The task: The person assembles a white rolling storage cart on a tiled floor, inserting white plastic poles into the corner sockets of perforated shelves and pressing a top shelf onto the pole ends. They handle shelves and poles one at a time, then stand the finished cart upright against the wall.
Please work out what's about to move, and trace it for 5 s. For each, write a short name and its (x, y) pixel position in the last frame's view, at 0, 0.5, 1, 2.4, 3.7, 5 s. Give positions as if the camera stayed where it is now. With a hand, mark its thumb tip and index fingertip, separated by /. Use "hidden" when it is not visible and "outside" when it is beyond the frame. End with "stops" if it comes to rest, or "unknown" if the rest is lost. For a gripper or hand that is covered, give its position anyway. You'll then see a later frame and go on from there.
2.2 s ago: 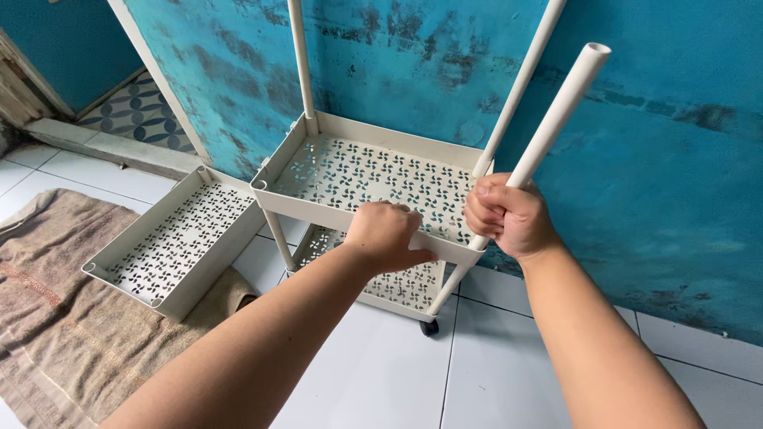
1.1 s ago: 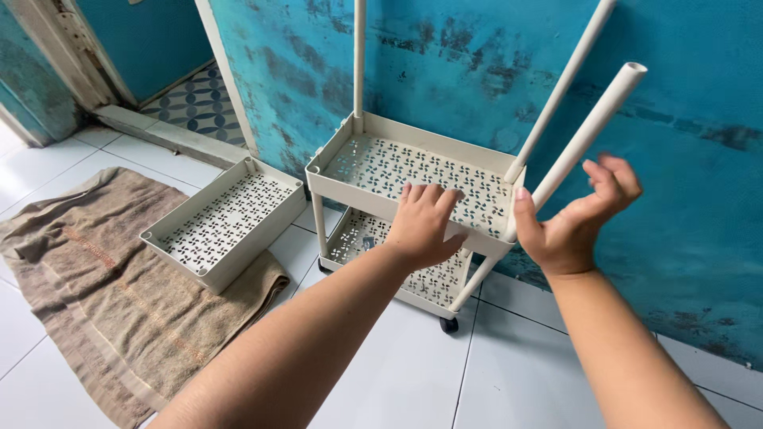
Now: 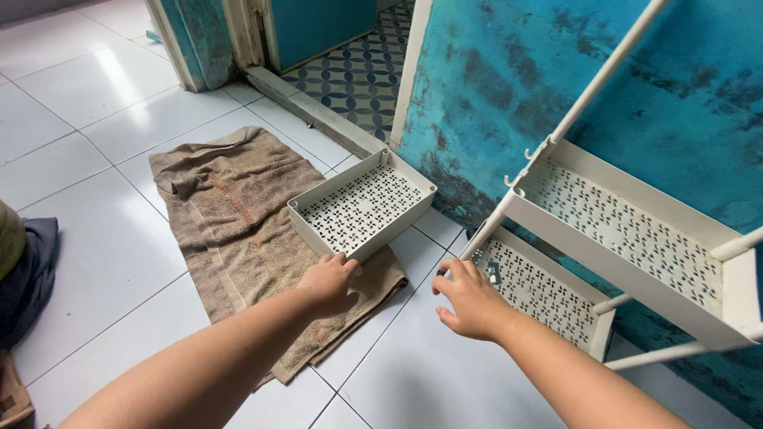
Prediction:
white plastic pole: hidden hidden hidden (394, 232) (453, 221) (638, 127)
left hand: (352, 298)/(356, 273) (324, 272)/(326, 242) (327, 287)/(342, 241) (311, 284)/(343, 249) (399, 239)/(381, 240) (527, 235)/(514, 189)
right hand: (440, 310)/(439, 293) (383, 300)/(381, 280) (381, 282)/(372, 259) (368, 281)/(367, 268) (445, 204)/(452, 204) (580, 130)/(579, 164)

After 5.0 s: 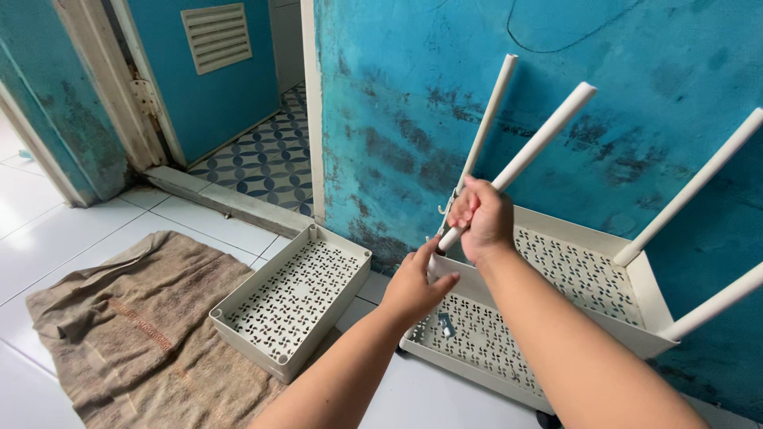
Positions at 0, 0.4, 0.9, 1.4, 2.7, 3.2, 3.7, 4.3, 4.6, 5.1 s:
white plastic pole: (515, 167) (486, 163) (456, 167) (469, 171) (466, 175) (470, 175) (469, 174) (471, 175) (467, 178) (471, 190)
left hand: (458, 279)/(435, 236) (455, 268)/(433, 247) (455, 269)/(437, 256) (452, 271)/(434, 254) (447, 269)/(434, 264) (450, 270)/(435, 258) (452, 269)/(437, 260) (454, 273)/(433, 261) (451, 271)/(430, 253) (355, 328)/(339, 297)
right hand: (472, 177)/(480, 206) (447, 191)/(464, 212) (426, 204)/(447, 224) (432, 199)/(443, 220) (425, 196)/(439, 217) (431, 188)/(448, 214) (435, 182)/(443, 198) (438, 173)/(443, 199) (436, 185)/(437, 202) (382, 291)/(392, 252)

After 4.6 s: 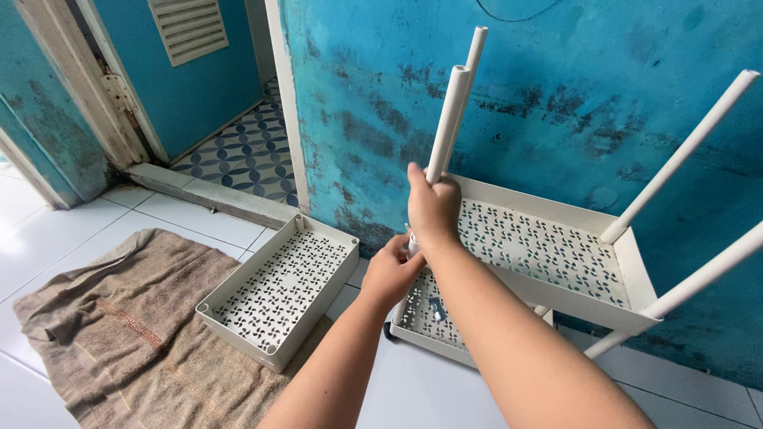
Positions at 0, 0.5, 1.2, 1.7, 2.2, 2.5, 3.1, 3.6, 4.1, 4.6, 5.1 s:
white perforated shelf tray: (281, 287) (281, 287) (281, 287) (273, 283) (278, 287) (278, 276) (238, 236) (209, 178) (316, 4) outside outside
left hand: (431, 254)/(411, 236) (337, 315)/(321, 284) (261, 334)/(269, 349) (273, 339)/(274, 359) (264, 351)/(274, 366) (242, 345)/(258, 362) (182, 311)/(196, 331) (119, 265)/(143, 256) (114, 118)/(151, 106) outside outside/(421, 26)
right hand: (412, 165)/(414, 183) (358, 277)/(366, 236) (299, 349)/(292, 328) (313, 361)/(301, 338) (327, 355)/(316, 336) (332, 337)/(328, 317) (355, 202)/(372, 193) (348, 189)/(353, 153) (513, 77)/(509, 23) outside outside

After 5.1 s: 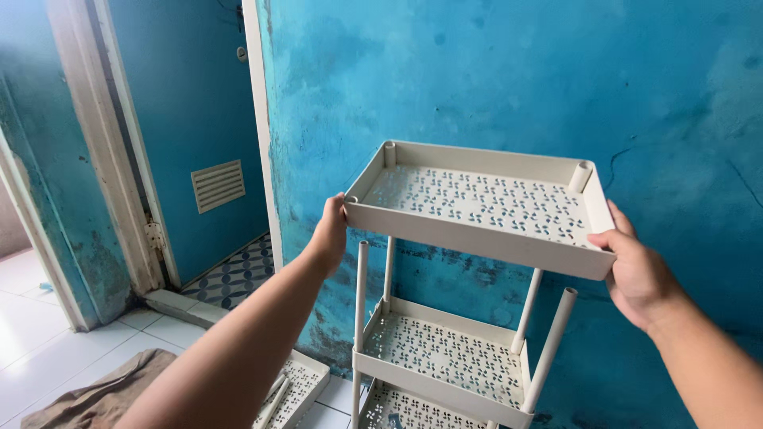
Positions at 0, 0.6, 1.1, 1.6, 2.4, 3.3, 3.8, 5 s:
white rolling cart frame: (444, 369) (444, 369) (444, 369) (444, 369) (444, 369) (444, 369) (444, 369) (405, 379)
white plastic pole: (548, 349) (548, 349) (548, 349) (548, 349) (544, 348) (541, 345) (539, 345) (459, 371)
white plastic pole: (360, 298) (360, 298) (361, 306) (358, 310) (359, 313) (358, 306) (356, 306) (344, 273)
white perforated shelf tray: (477, 205) (476, 239) (477, 242) (472, 243) (471, 240) (473, 241) (474, 242) (413, 241)
left hand: (341, 197)/(365, 209) (354, 215)/(375, 234) (360, 217)/(366, 251) (355, 225)/(369, 229) (353, 224)/(367, 252) (353, 216)/(374, 251) (357, 220)/(360, 252) (497, 250)/(467, 228)
right hand: (596, 234)/(588, 199) (586, 261)/(593, 236) (588, 255)/(587, 236) (604, 256)/(565, 254) (604, 256)/(547, 278) (594, 258)/(550, 268) (598, 258)/(550, 265) (475, 297)/(453, 296)

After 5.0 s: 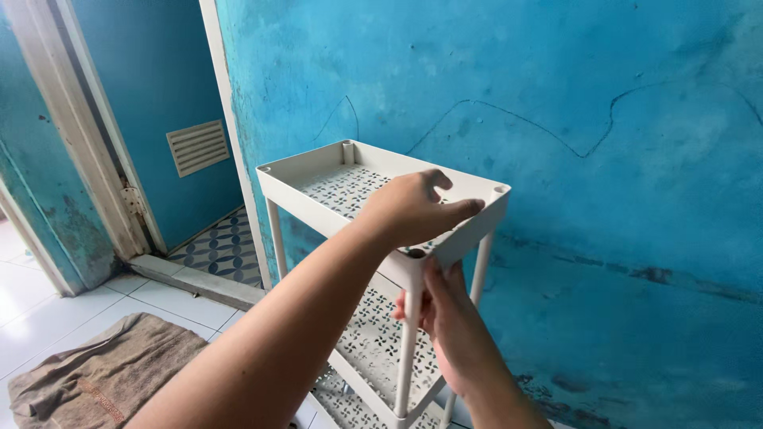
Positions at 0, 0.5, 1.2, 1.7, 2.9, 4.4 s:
white rolling cart frame: (376, 346) (374, 350) (371, 349) (369, 349) (362, 354) (306, 361)
white plastic pole: (408, 346) (386, 357) (384, 361) (384, 357) (327, 369) (168, 318)
white plastic pole: (277, 238) (277, 235) (274, 234) (274, 234) (257, 219) (222, 362)
white perforated shelf tray: (376, 203) (371, 207) (369, 210) (369, 208) (349, 209) (290, 216)
left hand: (466, 212)/(437, 188) (447, 253)/(477, 203) (441, 258)/(482, 214) (446, 255)/(484, 212) (379, 283)/(422, 255) (179, 229)/(192, 234)
right hand: (435, 265)/(416, 263) (499, 244)/(480, 244) (512, 187)/(453, 231) (509, 189)/(458, 236) (485, 206)/(434, 238) (437, 156)/(397, 207)

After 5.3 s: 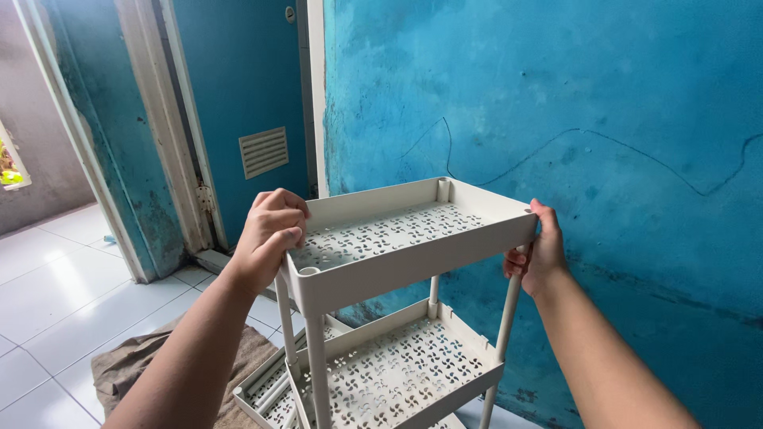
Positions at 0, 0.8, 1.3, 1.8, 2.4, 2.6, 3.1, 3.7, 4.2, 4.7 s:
white rolling cart frame: (396, 375) (411, 375) (410, 365) (411, 373) (410, 362) (409, 349) (406, 354) (423, 376) (418, 366) (421, 356)
white plastic pole: (286, 316) hidden hidden (310, 337) (321, 306) (323, 296) (317, 295) (359, 268) stops
white plastic pole: (318, 372) (324, 374) (314, 366) (318, 381) (311, 349) (313, 338) (313, 340) (316, 289) (320, 300) (321, 302)
white perforated shelf tray: (399, 237) (423, 244) (419, 249) (420, 251) (408, 228) (403, 222) (410, 222) (426, 214) stops
left hand: (295, 239)/(302, 237) (332, 233)/(333, 224) (326, 233)/(321, 216) (329, 242)/(322, 220) (319, 223)/(311, 214) (321, 217)/(311, 214) (326, 215)/(305, 211) (495, 310)/(541, 211) (550, 320)/(539, 222) (544, 288)/(543, 224)
right hand: (537, 202)/(514, 235) (536, 210)/(516, 238) (555, 231)/(516, 237) (567, 227)/(535, 230) (521, 251)/(543, 222) (516, 237)/(534, 215) (510, 252)/(547, 227) (572, 249)/(514, 263) (566, 214)/(528, 246) (558, 216)/(535, 248)

